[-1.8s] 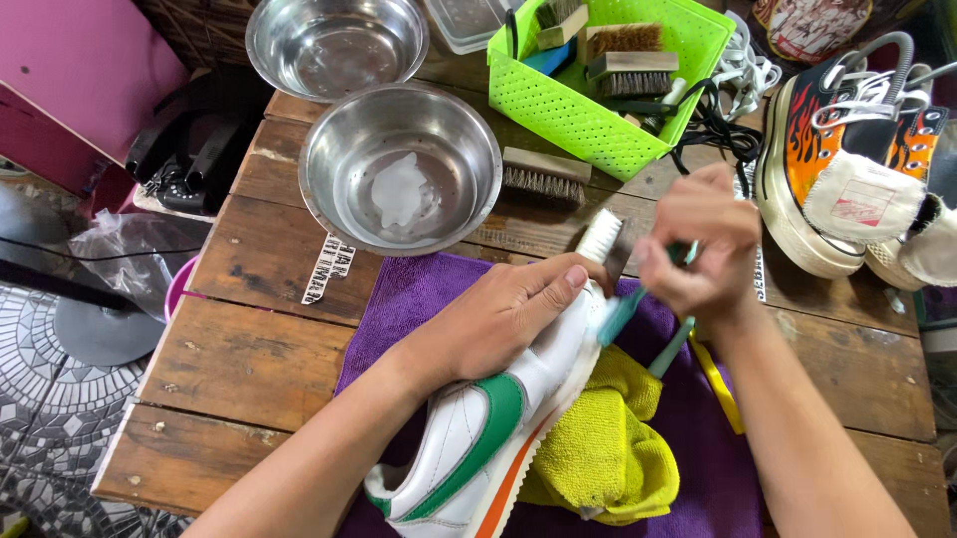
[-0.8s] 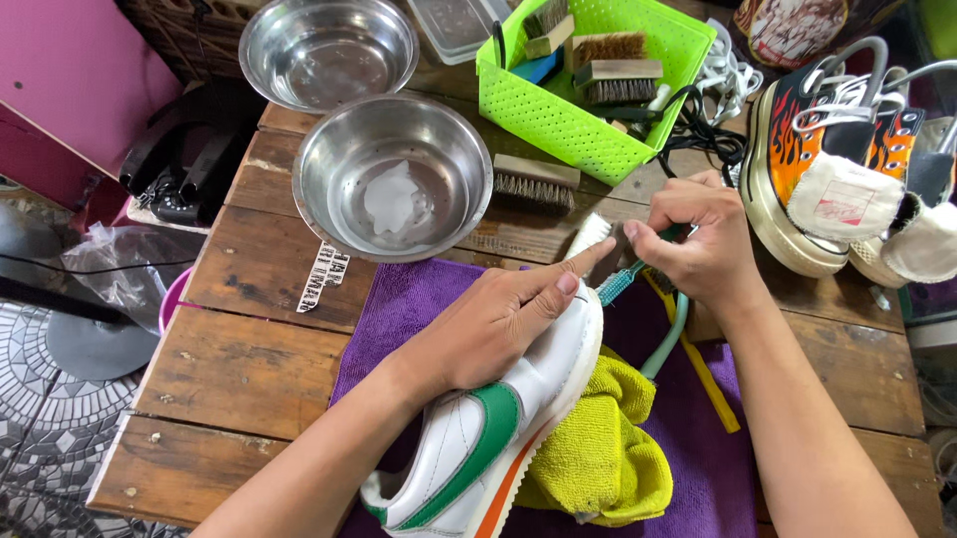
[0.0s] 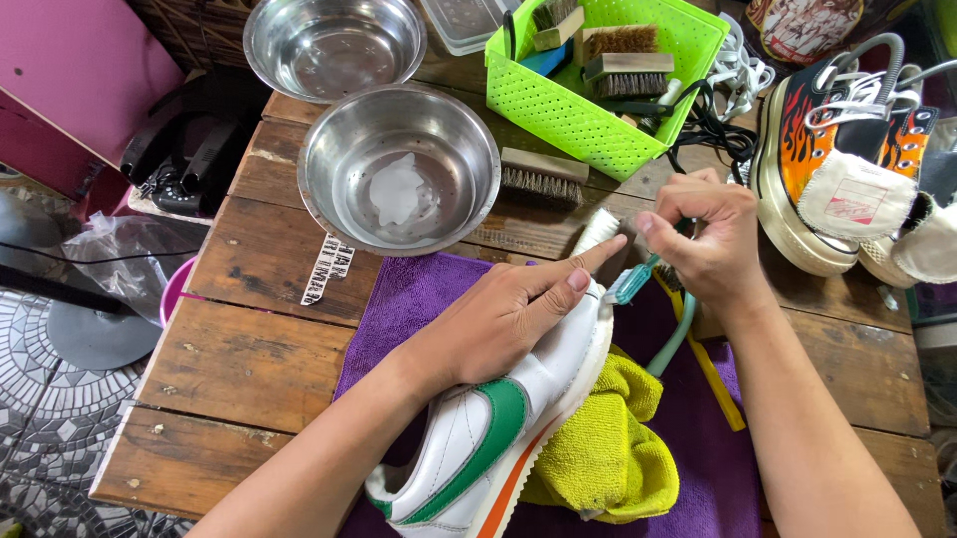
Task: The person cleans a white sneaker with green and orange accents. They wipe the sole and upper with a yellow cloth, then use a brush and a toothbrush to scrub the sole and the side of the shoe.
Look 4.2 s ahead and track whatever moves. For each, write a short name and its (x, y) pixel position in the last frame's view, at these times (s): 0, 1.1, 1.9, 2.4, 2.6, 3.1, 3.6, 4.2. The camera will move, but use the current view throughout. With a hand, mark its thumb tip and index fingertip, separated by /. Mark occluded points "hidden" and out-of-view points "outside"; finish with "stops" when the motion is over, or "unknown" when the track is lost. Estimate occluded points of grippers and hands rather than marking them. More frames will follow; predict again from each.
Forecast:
teal toothbrush: (659, 254) (660, 256) (666, 288) (645, 346) (602, 389) (635, 332) (651, 287) (659, 265)
left hand: (590, 266)/(636, 228) (588, 274)/(620, 240) (577, 277)/(610, 244) (576, 277)/(609, 246) (575, 275)/(609, 245) (569, 270)/(608, 240) (592, 288)/(613, 243) (585, 281)/(619, 239)
right hand: (632, 209)/(665, 248) (644, 213)/(676, 246) (631, 241)/(690, 285) (615, 322)/(645, 334) (553, 371)/(599, 379) (613, 295)/(644, 327) (621, 254)/(664, 281) (641, 229)/(663, 263)

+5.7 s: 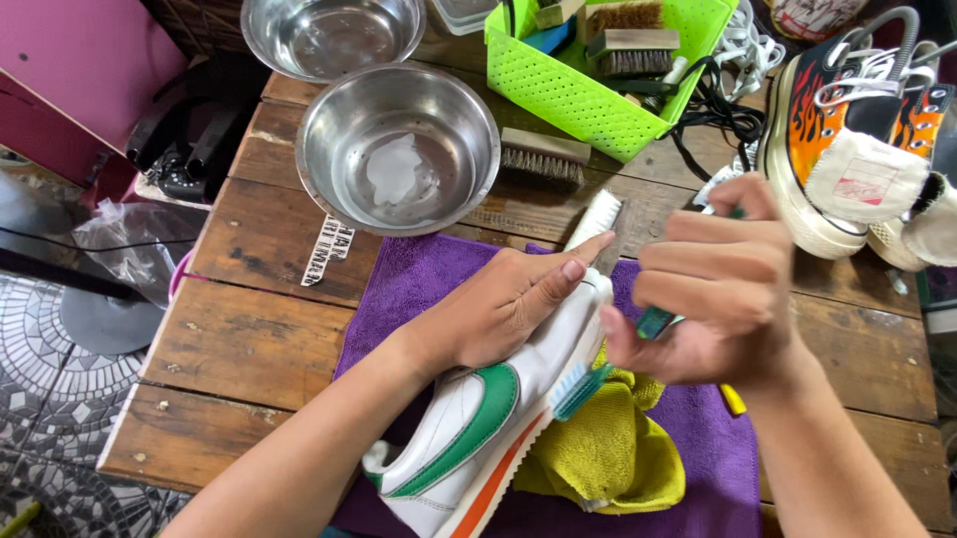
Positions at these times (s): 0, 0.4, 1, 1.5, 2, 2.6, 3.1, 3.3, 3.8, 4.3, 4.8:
white sneaker with green and orange accents: (493, 400) (490, 393) (491, 400) (494, 395) (494, 393) (466, 377) (470, 380) (471, 385) (481, 396) (483, 404) (483, 394)
teal toothbrush: (650, 323) (634, 340) (636, 355) (663, 293) (706, 232) (674, 319) (684, 252) stops
yellow cloth: (603, 439) (603, 439) (603, 439) (603, 439) (603, 439) (603, 439) (615, 415) (640, 366) (610, 359) (579, 369) (589, 415)
left hand: (572, 270)/(611, 233) (566, 253)/(609, 234) (565, 258)/(610, 233) (570, 261)/(611, 231) (569, 262)/(609, 229) (538, 222)/(568, 194) (545, 229)/(558, 207) (542, 234)/(569, 208) (563, 254)/(544, 294) (560, 257)/(576, 283) (555, 248)/(535, 291)
right hand: (600, 295)/(655, 317) (621, 317)/(660, 342) (623, 332)/(654, 351) (669, 253)/(699, 296) (711, 185)/(729, 232) (685, 306)/(695, 288) (650, 363)/(640, 339) (707, 305)/(710, 273) (590, 285)/(586, 265) (585, 348)/(558, 349) (539, 505)/(498, 516)

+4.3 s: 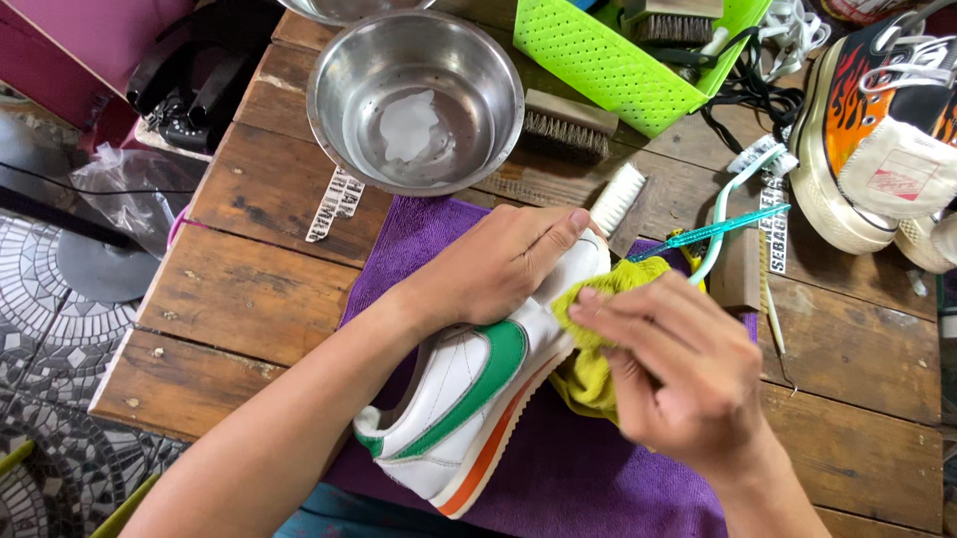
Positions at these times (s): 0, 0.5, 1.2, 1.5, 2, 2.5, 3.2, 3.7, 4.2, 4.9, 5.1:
white sneaker with green and orange accents: (489, 369) (491, 358) (486, 365) (488, 365) (492, 335) (523, 364) (532, 379) (524, 375) (519, 375) (518, 364) (515, 361)
yellow cloth: (601, 336) (606, 384) (601, 364) (611, 358) (646, 367) (651, 360) (647, 358) (648, 355) (651, 368) (663, 355) (658, 361)
left hand: (584, 222)/(595, 253) (580, 211)/(552, 257) (607, 239)/(605, 250) (608, 241)/(604, 249) (497, 145)/(603, 133) (550, 248)/(645, 212) (637, 230)/(639, 234) (625, 219)/(630, 233) (611, 218)/(630, 248) (599, 201)/(632, 241) (595, 198)/(635, 244)
right hand: (604, 318)/(575, 317) (546, 471)/(501, 480) (619, 319)/(597, 301) (592, 368)/(568, 347) (726, 319)/(711, 297) (692, 292)/(679, 276) (664, 285)/(649, 282) (665, 287)/(647, 269) (655, 290)/(635, 282) (692, 289)/(684, 277) (686, 303)/(676, 288)

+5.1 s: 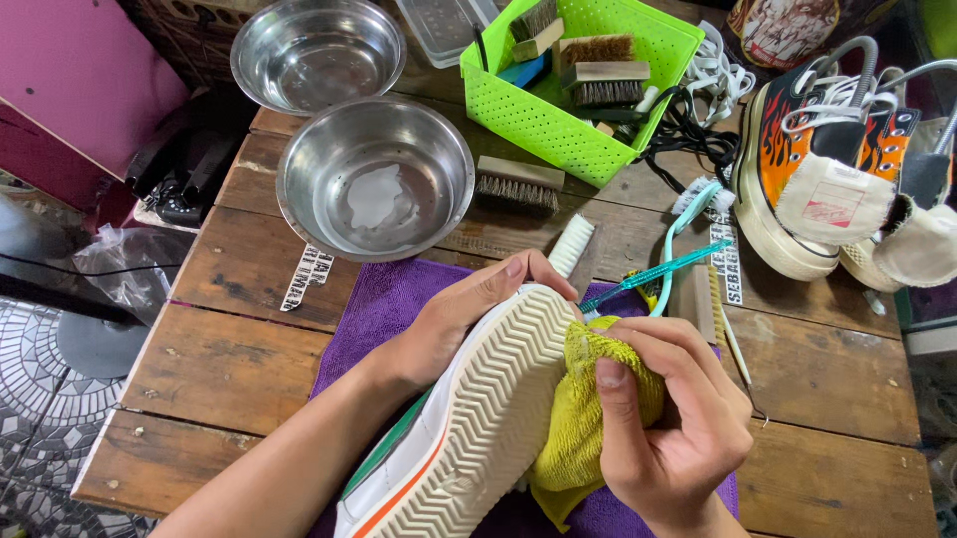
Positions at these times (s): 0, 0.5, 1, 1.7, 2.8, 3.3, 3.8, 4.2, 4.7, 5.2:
white sneaker with green and orange accents: (467, 421) (466, 412) (476, 429) (468, 408) (477, 417) (470, 403) (484, 400) (482, 406) (460, 390) (480, 380)
yellow cloth: (586, 414) (581, 416) (567, 418) (579, 409) (571, 414) (586, 402) (570, 397) (574, 409) (580, 402) (575, 427)
left hand: (525, 264)/(572, 299) (517, 256)/(545, 282) (539, 276)/(523, 302) (510, 249)/(545, 281) (515, 251)/(531, 276) (499, 233)/(547, 262) (491, 241)/(498, 256) (495, 240)/(507, 267) (450, 210)/(504, 235) (426, 200)/(481, 208)
right hand: (614, 355)/(609, 339) (618, 353)/(608, 345) (558, 355)/(561, 348) (612, 336)/(611, 326) (596, 356)/(581, 344) (635, 351)/(627, 335) (547, 371)/(555, 367) (596, 353)/(579, 348) (650, 309)/(614, 325) (604, 397)/(583, 374)

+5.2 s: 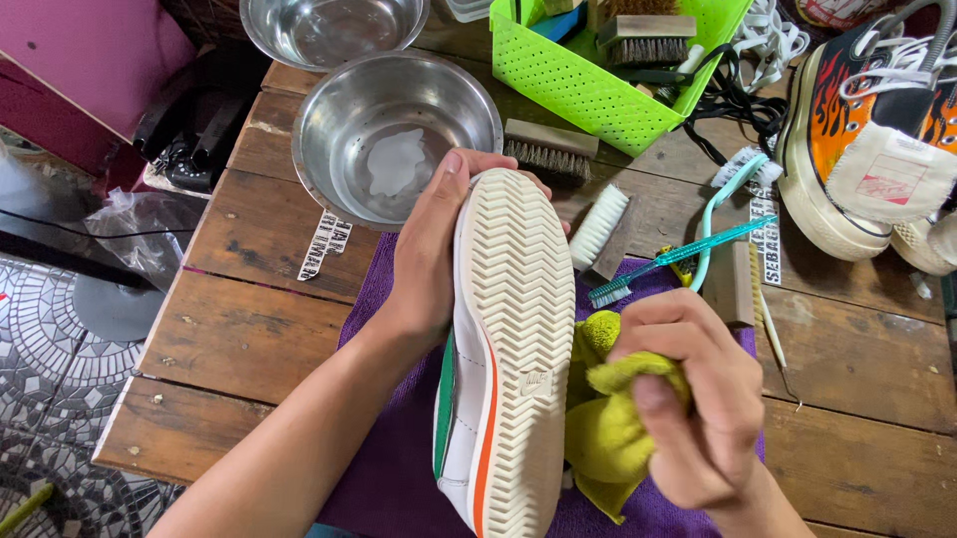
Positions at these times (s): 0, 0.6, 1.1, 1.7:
white sneaker with green and orange accents: (508, 359) (505, 370) (495, 384) (490, 400)
yellow cloth: (613, 412) (602, 403) (603, 419) (595, 436)
left hand: (456, 163)/(513, 173) (495, 185)/(533, 201) (529, 198)/(562, 226) (543, 210)/(565, 236)
right hand: (650, 382)/(620, 355) (564, 376)/(543, 388) (591, 383)/(610, 357) (571, 366)/(541, 370)

